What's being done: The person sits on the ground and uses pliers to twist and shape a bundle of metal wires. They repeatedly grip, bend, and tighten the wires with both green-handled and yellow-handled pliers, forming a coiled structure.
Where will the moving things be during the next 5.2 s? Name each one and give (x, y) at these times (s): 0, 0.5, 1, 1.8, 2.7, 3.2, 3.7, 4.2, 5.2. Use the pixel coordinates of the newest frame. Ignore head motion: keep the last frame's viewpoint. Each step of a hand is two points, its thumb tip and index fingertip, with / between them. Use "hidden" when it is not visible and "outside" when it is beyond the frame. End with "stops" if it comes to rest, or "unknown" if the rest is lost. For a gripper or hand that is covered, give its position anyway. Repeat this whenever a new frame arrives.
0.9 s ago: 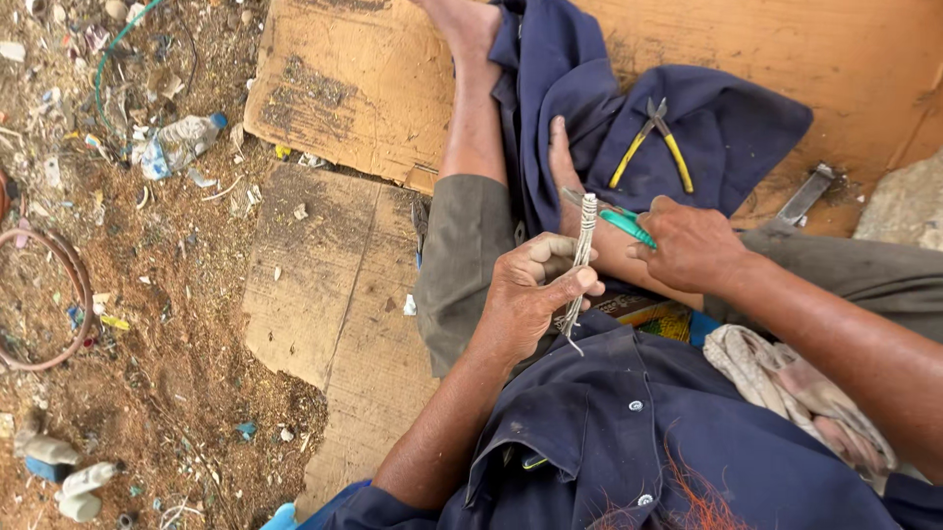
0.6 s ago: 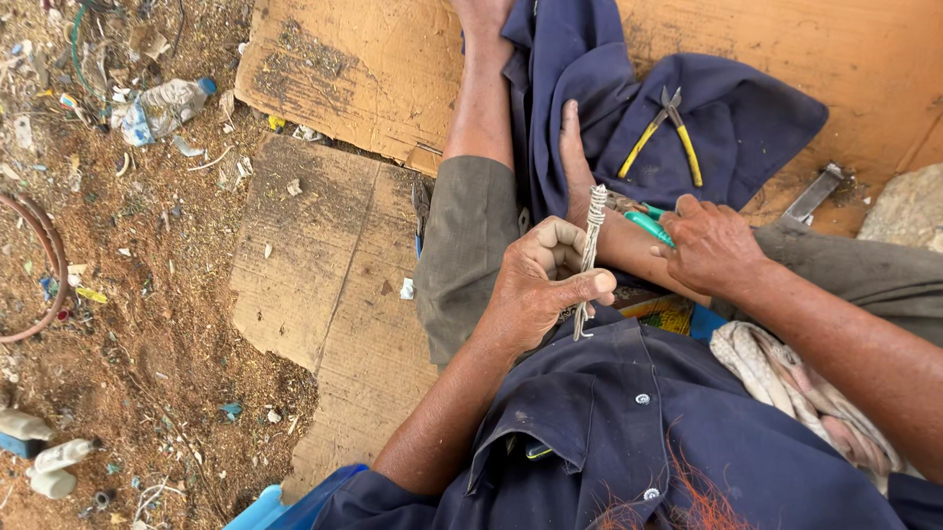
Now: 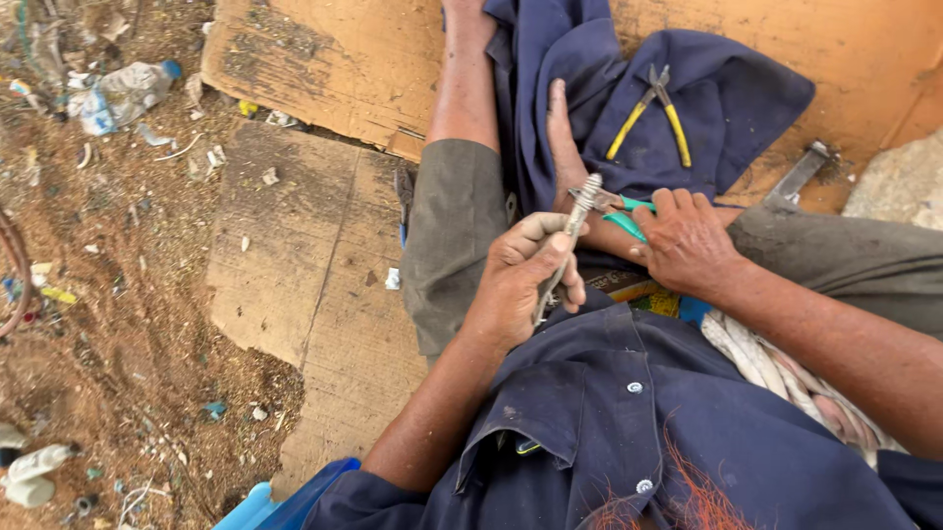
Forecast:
coiled metal wire bundle: (569, 236) (551, 243) (553, 226) (560, 234) (540, 224) (557, 222) (560, 220) (565, 220) (576, 211)
green-handled pliers: (622, 211) (651, 216) stops
yellow-handled cutting pliers: (654, 106) (668, 91) (668, 82) (616, 244) (637, 247) (629, 266) (646, 268) (645, 271) (638, 267)
left hand: (563, 235)/(579, 233) (556, 242)/(559, 238) (556, 224)/(568, 221) (563, 217)/(574, 225) (540, 213)/(565, 208) (562, 221)/(581, 224) (564, 228)/(583, 225) (568, 228)/(587, 222) (578, 220)/(598, 212)
right hand: (634, 251)/(644, 218) (648, 139)/(690, 112) (662, 103)/(664, 107) (628, 245)/(595, 265) (614, 287)/(604, 273) (622, 284)/(602, 313) (648, 275)/(621, 328) (635, 294)/(626, 333) (623, 294)/(629, 324)

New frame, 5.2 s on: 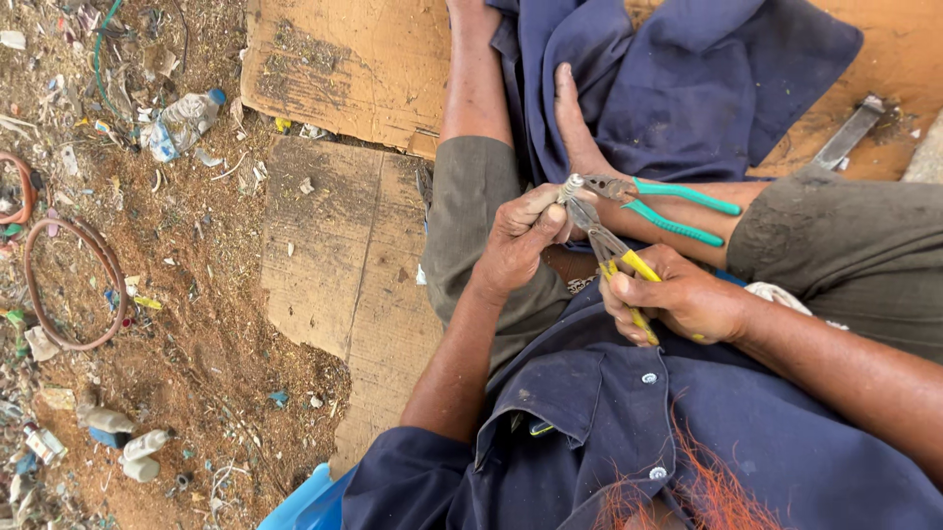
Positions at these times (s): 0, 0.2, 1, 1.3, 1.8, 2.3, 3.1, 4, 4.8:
coiled metal wire bundle: (564, 197) (572, 209) (619, 220) (607, 208) (593, 211) (578, 223) (596, 216) (585, 214) (592, 232)
yellow-handled cutting pliers: (611, 255) (629, 264) (682, 291) (663, 280) (698, 234) (707, 108) (697, 116) stops
left hand: (564, 207)/(590, 196) (570, 220)/(592, 207) (604, 226)/(644, 227) (595, 215)/(641, 219) (585, 208)/(611, 220) (570, 215)/(591, 219) (594, 217)/(597, 222) (587, 209)/(596, 217) (589, 216)/(592, 224)
right hand: (615, 279)/(629, 308) (639, 289)/(658, 321) (698, 315)/(694, 363) (668, 308)/(665, 343) (675, 257)/(709, 221) (693, 145)/(736, 94) (608, 208)/(612, 209) (590, 231)/(599, 231) (614, 200)/(614, 205)

